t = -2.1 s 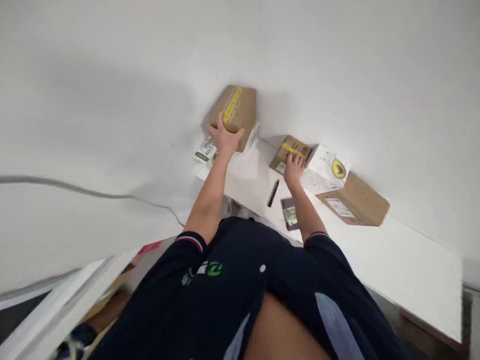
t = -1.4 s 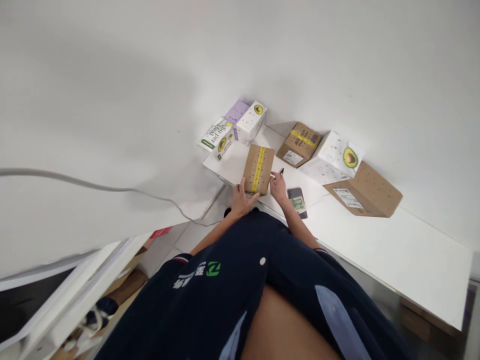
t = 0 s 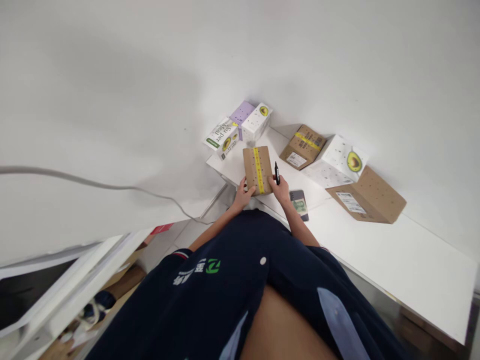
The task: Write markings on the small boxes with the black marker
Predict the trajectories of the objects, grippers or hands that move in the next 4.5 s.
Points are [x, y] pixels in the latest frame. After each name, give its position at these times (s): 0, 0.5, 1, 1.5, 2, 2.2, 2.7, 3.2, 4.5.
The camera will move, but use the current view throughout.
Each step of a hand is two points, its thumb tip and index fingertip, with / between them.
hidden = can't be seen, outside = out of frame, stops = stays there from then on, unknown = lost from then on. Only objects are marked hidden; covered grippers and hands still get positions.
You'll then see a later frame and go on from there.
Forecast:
brown cardboard box with yellow tape: [258, 170] [260, 172] [261, 176] [261, 176] [263, 176] [264, 175] [253, 176] [260, 177] [265, 179]
black marker: [277, 174] [278, 177] [280, 180] [287, 178] [273, 176] [274, 174] [278, 182] [275, 173] [273, 182]
right hand: [270, 178]/[271, 179] [271, 181]/[273, 182] [272, 185]/[274, 186] [285, 177]/[285, 165] [269, 180]/[265, 175] [272, 180]/[267, 174] [276, 180]/[273, 174] [268, 171]/[266, 172] [262, 178]/[264, 179]

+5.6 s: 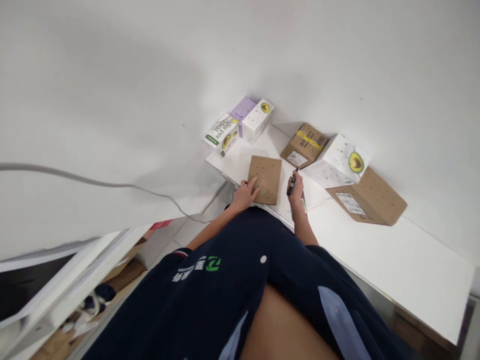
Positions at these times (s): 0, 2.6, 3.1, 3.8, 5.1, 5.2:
brown cardboard box with yellow tape: [265, 180] hidden hidden [264, 179] [259, 163] [259, 160]
smartphone in gray case: [304, 203] hidden hidden [286, 190] [307, 208] [307, 208]

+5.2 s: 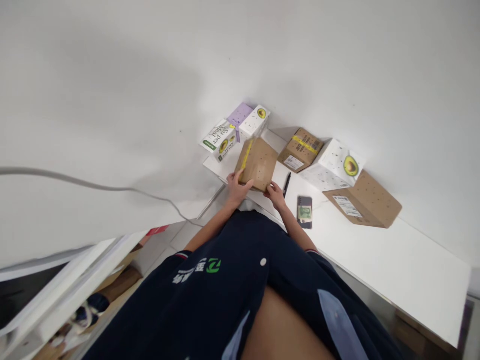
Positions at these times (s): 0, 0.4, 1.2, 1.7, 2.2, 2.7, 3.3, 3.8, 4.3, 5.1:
brown cardboard box with yellow tape: [257, 164] [259, 161] [270, 145] stops
black marker: [287, 185] [287, 185] [287, 185] [287, 185] [283, 185] [283, 195] [258, 188] [262, 188] [268, 190] [268, 190]
small white avocado Super Meal box: [254, 123] [254, 123] [256, 122] [246, 153] [247, 178] [252, 183] [252, 182] [253, 182] [252, 191] [247, 188]
left hand: [251, 182]/[242, 170] [259, 183]/[255, 171] [257, 134]/[246, 120] [250, 171]/[239, 154] [248, 197]/[242, 182] [256, 201]/[249, 188] [250, 194]/[248, 185] [240, 188]/[243, 191] [246, 197]/[241, 200] [246, 199]/[233, 190]
right hand: [266, 184]/[266, 182] [276, 198]/[276, 197] [278, 203]/[278, 203] [281, 205]/[280, 206] [287, 191]/[290, 188] [283, 198]/[285, 193] [258, 193]/[260, 188] [260, 193]/[261, 187] [266, 195]/[269, 197] [264, 194]/[265, 196]

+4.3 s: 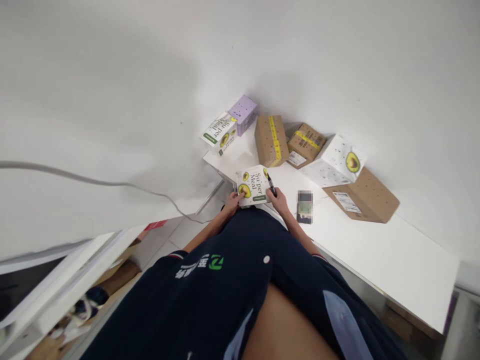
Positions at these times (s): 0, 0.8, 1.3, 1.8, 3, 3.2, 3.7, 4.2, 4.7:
black marker: [271, 184] [270, 184] [284, 184] [284, 176] [259, 171] [260, 171] [265, 167] [280, 186] [280, 184]
small white avocado Super Meal box: [253, 186] [248, 183] [248, 181] [251, 178] [252, 172] stops
left hand: [246, 192]/[240, 194] [246, 193]/[233, 184] [243, 196]/[235, 182] [245, 187]/[234, 174] [240, 183]/[241, 180] stops
right hand: [266, 190]/[269, 193] [264, 189]/[265, 191] [286, 182]/[279, 177] [291, 171]/[274, 167] [247, 173]/[248, 176] [248, 173]/[248, 175] [258, 167]/[257, 173] [277, 187]/[279, 191] [296, 200]/[311, 198]

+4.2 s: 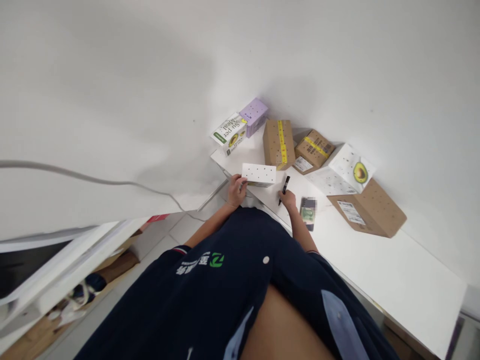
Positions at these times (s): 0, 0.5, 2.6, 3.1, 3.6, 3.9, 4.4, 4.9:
smartphone in gray case: [308, 213] [308, 211] [254, 201] [255, 201] [262, 197] [295, 205] [297, 211] [301, 211]
small white avocado Super Meal box: [259, 175] [258, 175] hidden hidden [259, 167] [258, 174] [258, 175] [264, 189]
right hand: [280, 191]/[282, 196] [298, 206]/[313, 205] [259, 187]/[244, 194] [259, 187]/[243, 190] [270, 187]/[252, 190] [290, 200]/[292, 193] [291, 212]/[303, 206] [265, 202]/[275, 181]

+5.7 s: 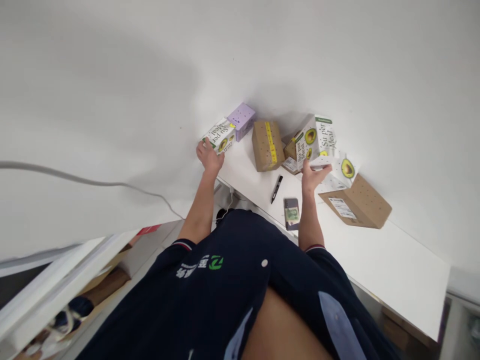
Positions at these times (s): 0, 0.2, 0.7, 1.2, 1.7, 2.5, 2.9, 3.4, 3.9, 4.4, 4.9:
black marker: [277, 189] [277, 189] [277, 190] [274, 191] [269, 193] [262, 188] [287, 186] [262, 188] [270, 200] [272, 195] [267, 199]
small white avocado Super Meal box: [303, 149] [314, 138] stops
small white avocado Super Meal box: [219, 138] [221, 138] [222, 138] [239, 180] [248, 184] [249, 183] [249, 183] [253, 181] [251, 190] [254, 188] [248, 184]
left hand: [226, 153]/[208, 139] [225, 151]/[207, 138] [220, 155]/[208, 141] [247, 198]/[232, 179] [246, 193]/[246, 184] [246, 191]/[240, 186] [250, 193]/[241, 181] [254, 198]/[250, 183] [234, 189]/[242, 196] [248, 194]/[242, 190] [250, 194]/[237, 179]

